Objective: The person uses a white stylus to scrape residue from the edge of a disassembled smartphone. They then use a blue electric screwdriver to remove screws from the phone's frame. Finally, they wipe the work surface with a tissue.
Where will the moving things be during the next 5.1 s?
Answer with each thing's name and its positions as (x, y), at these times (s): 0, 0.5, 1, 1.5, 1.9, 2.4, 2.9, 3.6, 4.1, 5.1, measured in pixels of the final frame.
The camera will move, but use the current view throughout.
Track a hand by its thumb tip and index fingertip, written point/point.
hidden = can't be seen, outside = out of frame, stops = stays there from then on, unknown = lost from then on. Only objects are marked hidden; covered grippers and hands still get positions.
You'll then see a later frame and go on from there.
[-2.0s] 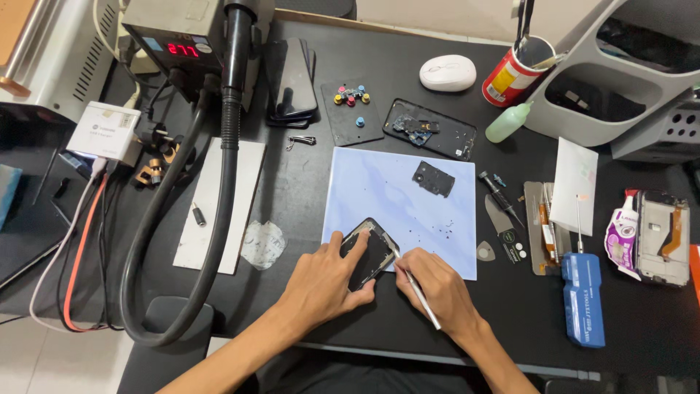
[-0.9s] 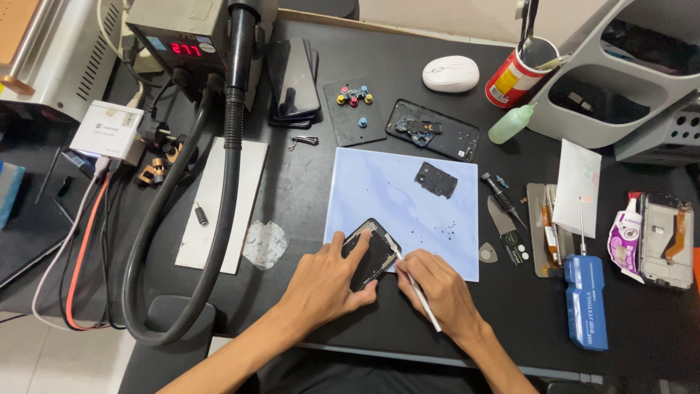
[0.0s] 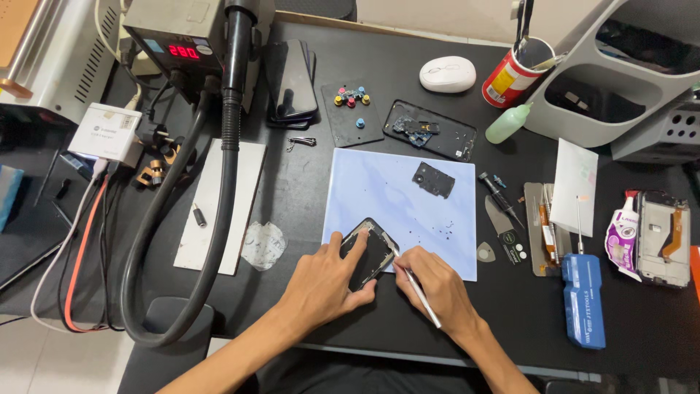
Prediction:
black smartphone frame: (360, 260) (360, 260) (360, 261) (359, 261) (360, 261) (359, 261) (360, 259) (359, 262) (375, 269) (437, 238)
white-silver stylus scraper: (419, 292) (417, 290) (416, 291) (415, 290) (416, 291) (419, 291) (418, 290) (428, 261) stops
left hand: (372, 287)/(360, 231) (372, 285)/(359, 231) (372, 285)/(360, 230) (371, 286)/(360, 231) (371, 287)/(358, 232) (371, 287)/(360, 232) (371, 286)/(360, 232) (370, 289)/(362, 233) (383, 300)/(382, 237) (441, 239)/(440, 207)
right hand: (399, 273)/(403, 264) (397, 273)/(401, 265) (396, 275)/(402, 266) (396, 275)/(400, 265) (395, 273)/(401, 266) (398, 272)/(405, 266) (396, 269)/(404, 265) (426, 260)/(418, 243) (410, 270)/(412, 246) (493, 266)/(474, 272)

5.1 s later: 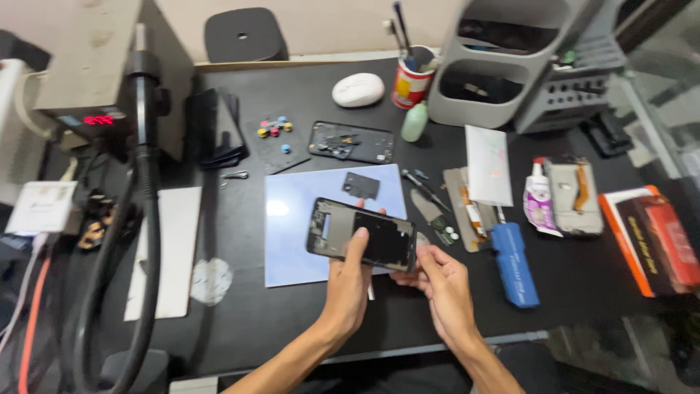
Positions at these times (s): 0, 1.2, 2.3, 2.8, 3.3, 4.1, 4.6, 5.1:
black smartphone frame: (362, 235) (193, 245) (181, 240) (216, 242) (127, 215) (130, 183) (125, 181) (112, 181)
blue electric screwdriver: (513, 264) (518, 248) (528, 255) (505, 258) (482, 245) (450, 241) (450, 249) (440, 256)
left hand: (362, 235)/(362, 207) (185, 226)/(162, 213) (167, 223)/(190, 212) (209, 220)/(234, 212) (97, 202)/(123, 180) (101, 171)/(122, 149) (98, 170)/(117, 146) (87, 165)/(113, 141)
right hand: (423, 249)/(408, 259) (503, 245)/(520, 235) (506, 248)/(542, 236) (494, 244)/(519, 226) (472, 226)/(465, 211) (439, 222)/(433, 212) (441, 220)/(432, 220) (432, 229)/(422, 232)

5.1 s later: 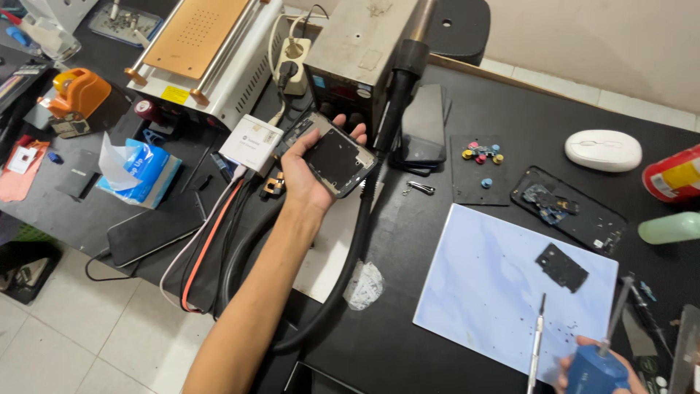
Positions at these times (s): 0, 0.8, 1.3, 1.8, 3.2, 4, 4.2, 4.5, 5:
black smartphone frame: (326, 154) (458, 226) (460, 239) (475, 253) (468, 258) (470, 263) (476, 264) (473, 268) (480, 280)
blue electric screwdriver: (593, 377) outside outside outside outside outside outside outside outside
left hand: (316, 134)/(342, 118) (389, 187)/(507, 197) (401, 195)/(506, 213) (432, 223)/(514, 231) (447, 185)/(502, 241) (468, 196)/(503, 253) (459, 189)/(511, 252) (442, 177)/(532, 260) (449, 184)/(548, 269)
right hand: (598, 341)/(575, 331) outside/(513, 372) outside/(513, 372) outside/(497, 378) outside/(548, 377) outside/(535, 378) outside/(509, 380) outside/(552, 393) outside

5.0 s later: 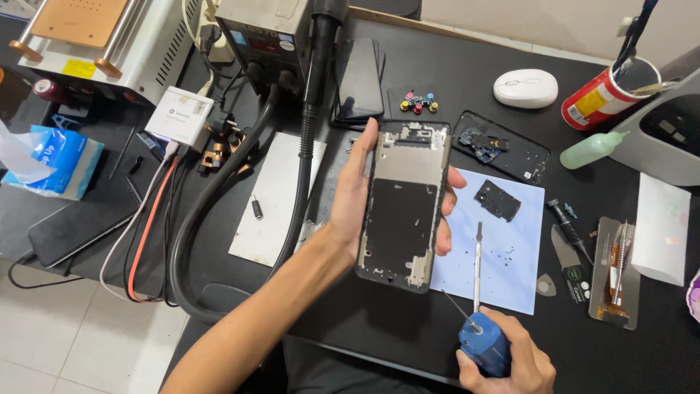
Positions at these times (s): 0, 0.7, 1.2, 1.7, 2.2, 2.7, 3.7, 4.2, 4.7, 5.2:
black smartphone frame: (402, 206) (418, 225) (419, 228) (421, 229) (434, 251) (438, 255) (416, 224) (403, 208) (394, 199) (390, 193)
blue electric screwdriver: (486, 345) (495, 333) (496, 330) (494, 332) (522, 320) (512, 310) (470, 345) (466, 350) (475, 343) (467, 342)
left hand: (366, 118)/(459, 184) (375, 128)/(481, 210) (379, 130)/(482, 214) (381, 134)/(482, 218) (431, 169)/(492, 240) (437, 176)/(493, 232) (400, 146)/(467, 213) (382, 129)/(451, 198) (371, 124)/(435, 181) (368, 116)/(435, 178)
right hand: (464, 348)/(489, 313) (471, 332)/(504, 300) (472, 331)/(504, 297) (471, 332)/(501, 299) (498, 326)/(520, 288) (484, 317)/(517, 284) (450, 355)/(472, 305) (449, 364)/(465, 313) (458, 359)/(473, 309) (450, 357)/(465, 307)

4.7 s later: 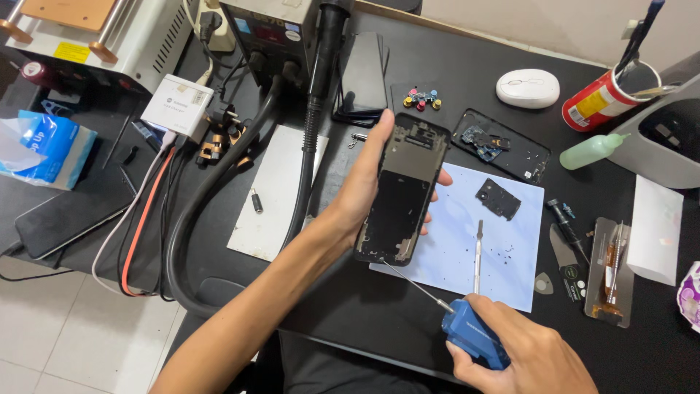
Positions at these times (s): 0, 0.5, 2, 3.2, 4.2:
black smartphone frame: (402, 189) (400, 184) (389, 176) (418, 219) (413, 235)
blue electric screwdriver: (476, 335) (468, 334) (501, 319) (564, 304) (578, 299)
left hand: (382, 112)/(444, 172) (381, 103)/(444, 169) (366, 93)/(431, 168) (421, 129)/(484, 185) (448, 162)/(464, 233)
right hand: (459, 350)/(474, 302) (451, 348)/(466, 299) (477, 335)/(497, 285) (534, 311)/(564, 268) (546, 303)/(573, 266)

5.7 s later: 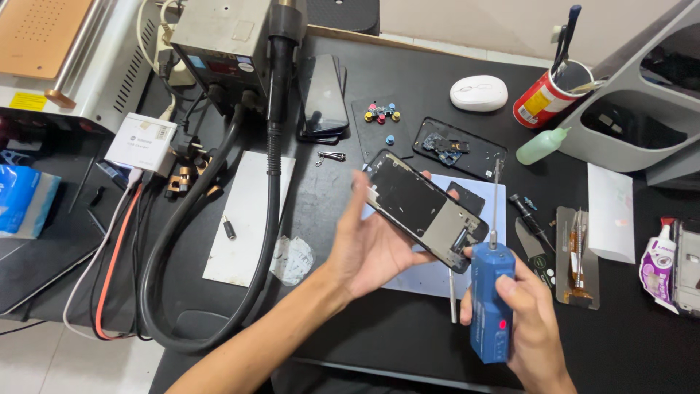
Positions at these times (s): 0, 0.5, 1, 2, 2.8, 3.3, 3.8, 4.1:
black smartphone frame: (423, 210) (366, 162) (366, 157) (369, 194) (366, 195) (336, 187) (366, 208) (369, 208)
blue electric screwdriver: (492, 302) (482, 291) (479, 285) (455, 355) (442, 359) (416, 361) (420, 351) (422, 344)
left hand: (369, 175)/(432, 171) (384, 181)/(371, 123) (383, 180)/(368, 129) (333, 154)/(412, 157) (312, 163)/(414, 165) (268, 177)/(377, 161) (305, 189)/(409, 189) (310, 184)/(410, 186)
right hand: (502, 276)/(469, 254) (455, 293)/(475, 258) (455, 287)/(474, 254) (433, 366)/(442, 321) (424, 365)/(436, 328) (398, 363)/(408, 328) (397, 354)/(407, 317) (400, 349)/(413, 308)

